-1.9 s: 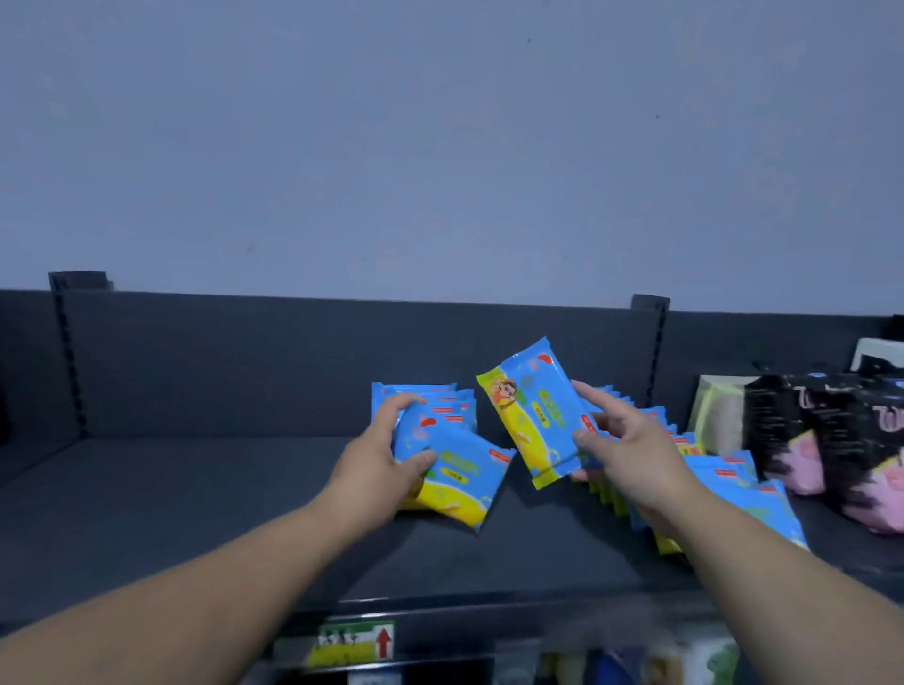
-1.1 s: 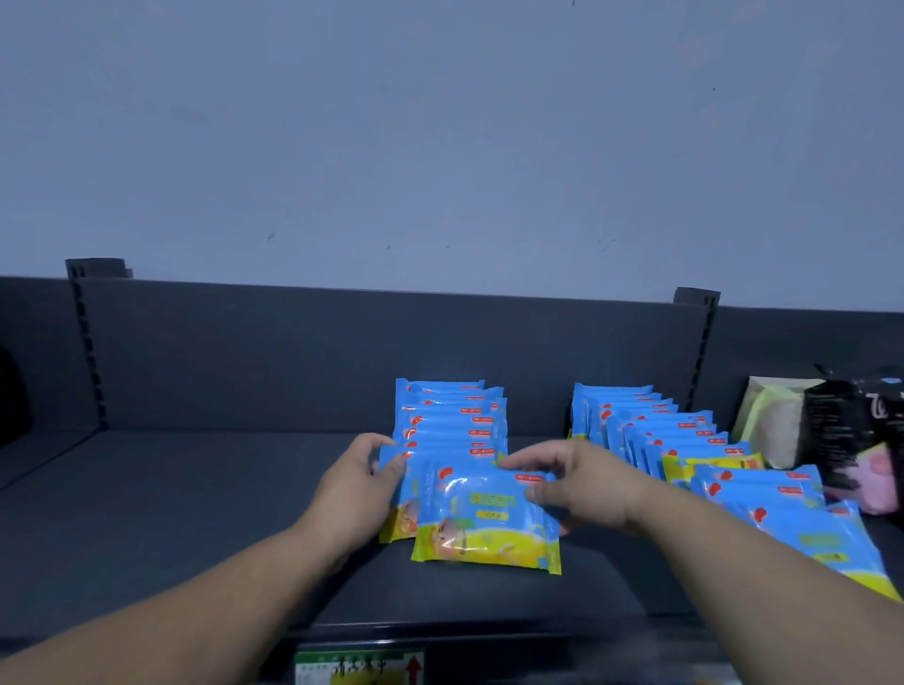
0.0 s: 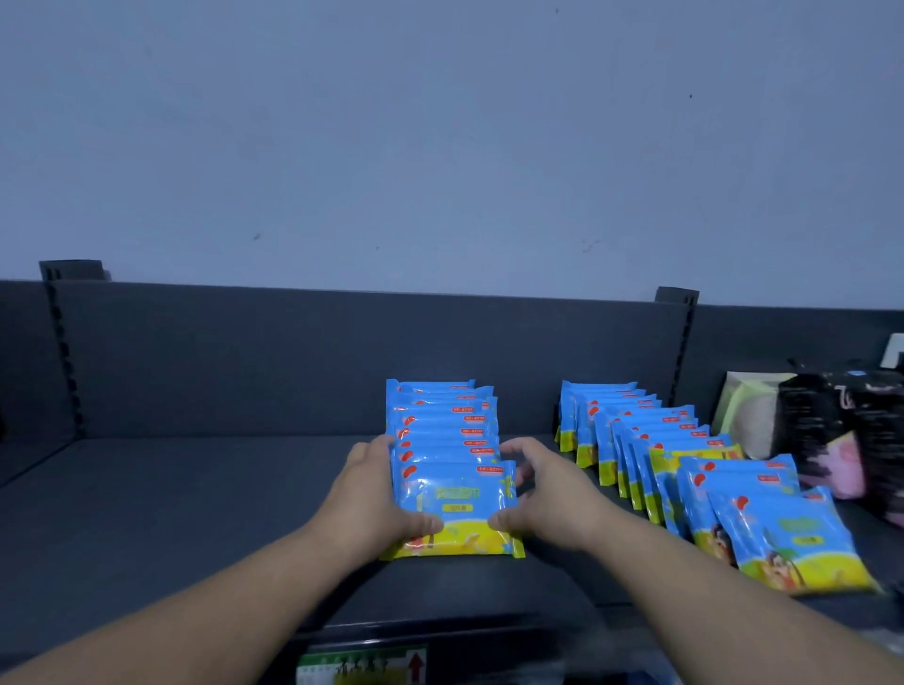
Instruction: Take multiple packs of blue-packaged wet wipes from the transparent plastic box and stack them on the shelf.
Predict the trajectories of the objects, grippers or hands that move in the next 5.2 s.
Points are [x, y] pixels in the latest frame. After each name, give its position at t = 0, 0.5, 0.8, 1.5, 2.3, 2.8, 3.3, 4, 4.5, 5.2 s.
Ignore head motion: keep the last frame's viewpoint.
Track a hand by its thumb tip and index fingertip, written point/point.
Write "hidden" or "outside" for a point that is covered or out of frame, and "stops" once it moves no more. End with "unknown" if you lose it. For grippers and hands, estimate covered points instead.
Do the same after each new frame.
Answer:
blue and yellow wet wipes pack: [456, 508] [472, 521] stops
left hand: [444, 522]/[404, 430] [515, 507]/[479, 421] [709, 564]/[658, 453] outside outside outside outside outside outside outside
right hand: [491, 525]/[493, 453] [542, 531]/[561, 459] [722, 569]/[731, 504] outside outside outside outside outside outside outside

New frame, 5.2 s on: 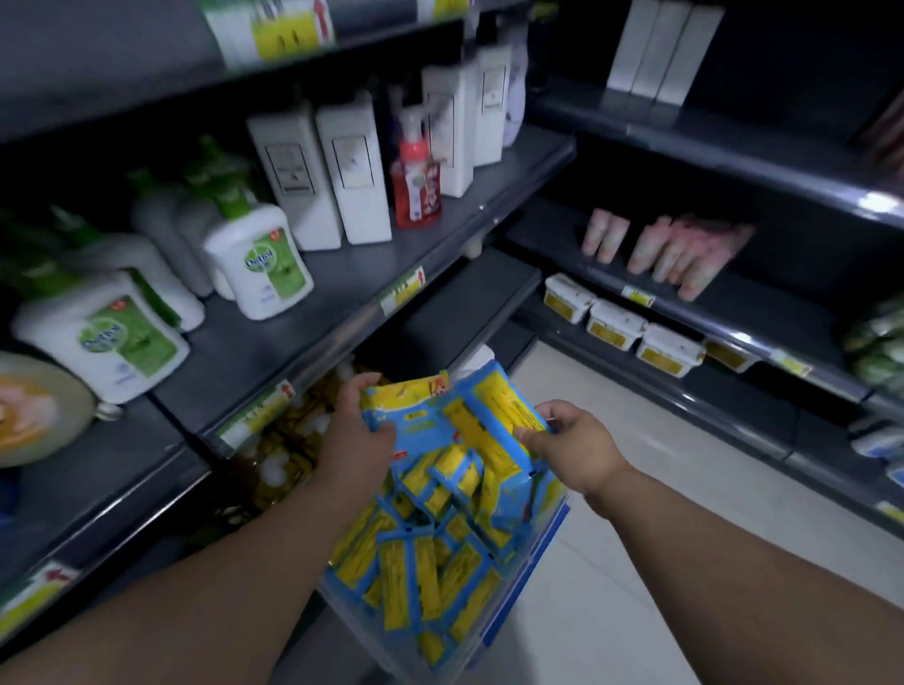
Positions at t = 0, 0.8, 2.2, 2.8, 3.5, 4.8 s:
blue and yellow wet wipes pack: [410, 414] outside hidden hidden hidden hidden
left hand: [390, 417]/[383, 376] outside unknown
right hand: [511, 430]/[523, 426] [212, 435]/outside unknown

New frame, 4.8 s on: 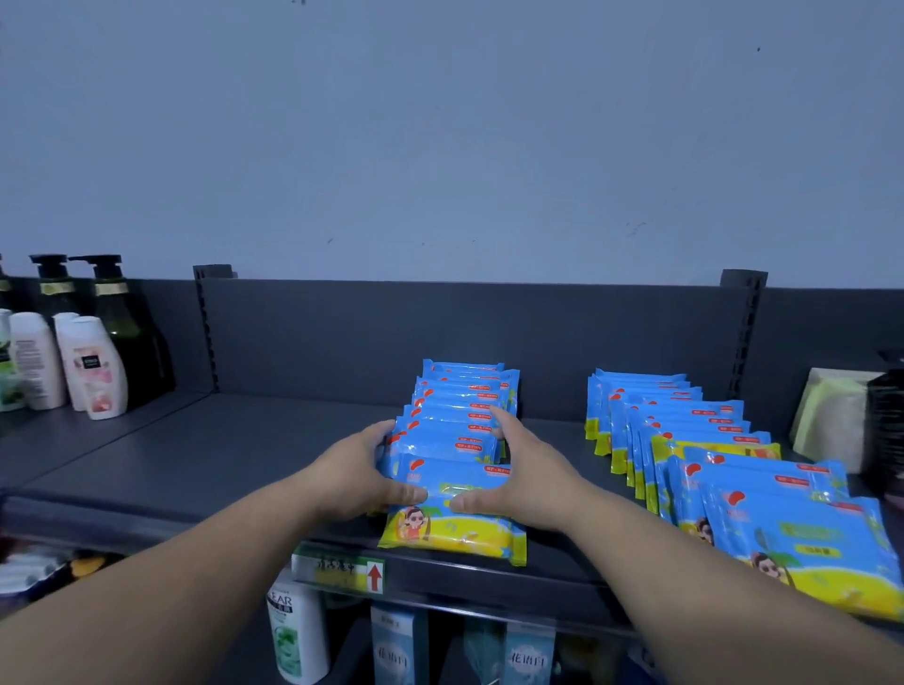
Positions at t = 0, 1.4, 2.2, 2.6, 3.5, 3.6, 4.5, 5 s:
left hand: [425, 494]/[408, 422] [438, 401]/[436, 383] outside unknown
right hand: [447, 505]/[485, 401] [452, 404]/[495, 366] outside unknown

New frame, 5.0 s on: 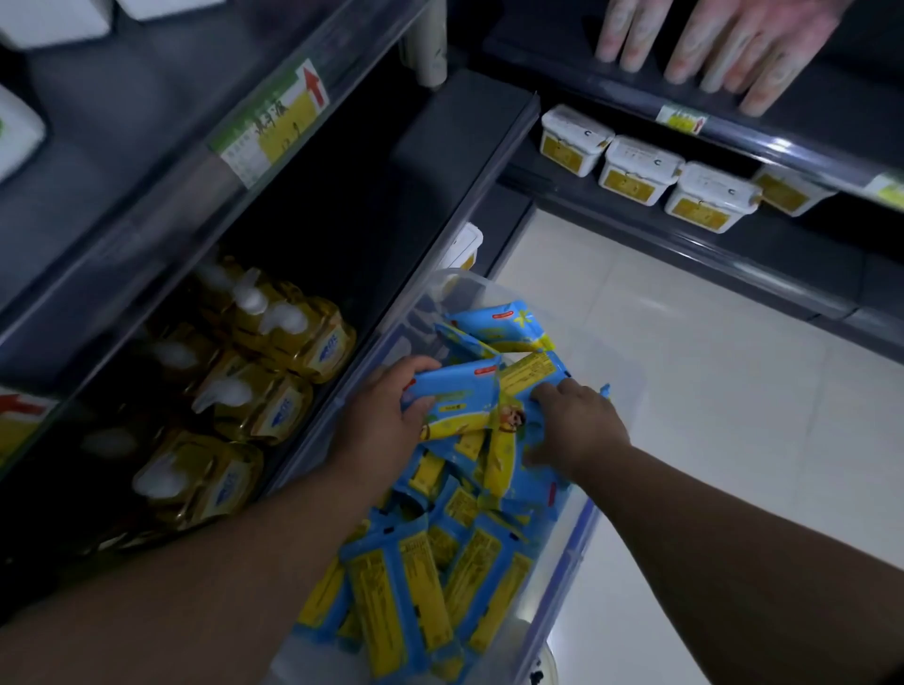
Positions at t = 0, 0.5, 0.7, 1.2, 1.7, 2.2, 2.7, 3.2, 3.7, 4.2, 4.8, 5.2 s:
blue and yellow wet wipes pack: [456, 398] [417, 347] [375, 295] hidden hidden hidden hidden hidden hidden hidden hidden hidden
blue and yellow wet wipes pack: [518, 455] [518, 399] [544, 385] hidden hidden hidden hidden hidden hidden hidden hidden hidden
left hand: [428, 391]/[439, 363] [379, 361]/[397, 322] [299, 316]/[315, 249] unknown
right hand: [523, 454]/[536, 394] [529, 398]/[524, 374] [547, 332]/[549, 327] unknown

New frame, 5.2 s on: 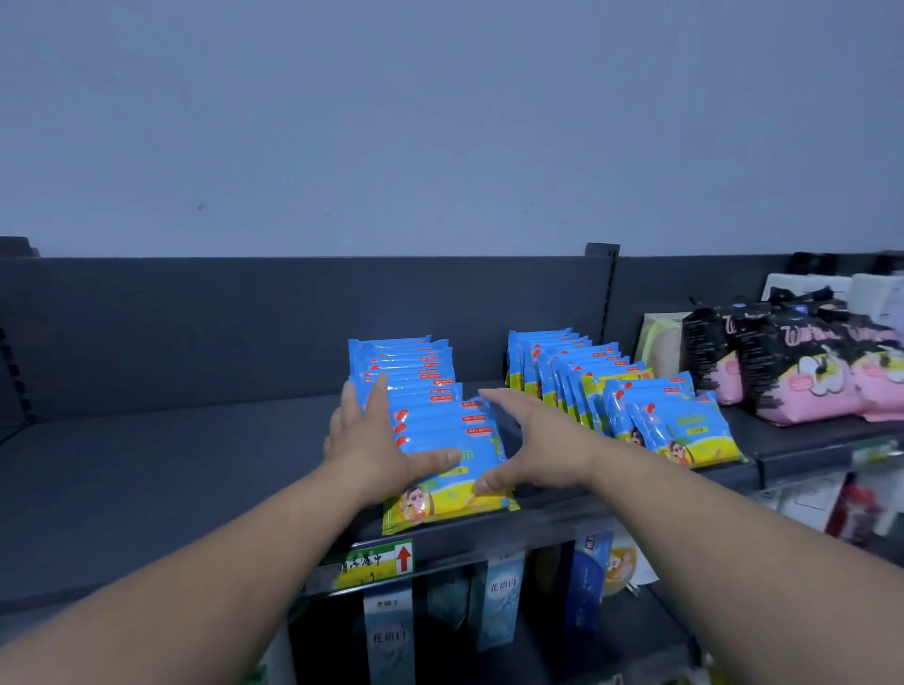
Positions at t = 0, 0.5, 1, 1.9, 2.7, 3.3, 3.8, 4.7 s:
left hand: [461, 455]/[381, 370] [642, 510]/[577, 405] outside/[893, 595] outside outside outside outside outside
right hand: [477, 485]/[478, 387] [652, 515]/[680, 438] outside outside outside outside outside outside

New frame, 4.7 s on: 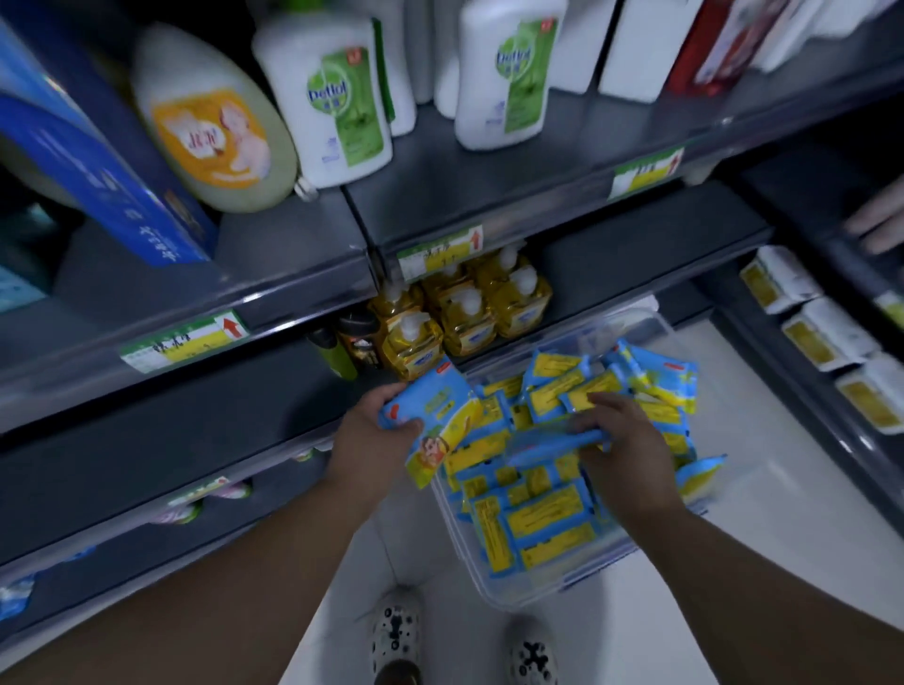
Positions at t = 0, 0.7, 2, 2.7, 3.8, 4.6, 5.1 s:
blue and yellow wet wipes pack: [555, 443] [419, 488] hidden hidden hidden hidden hidden
left hand: [422, 417]/[408, 385] outside unknown
right hand: [590, 454]/[568, 432] [523, 571]/[489, 408] unknown

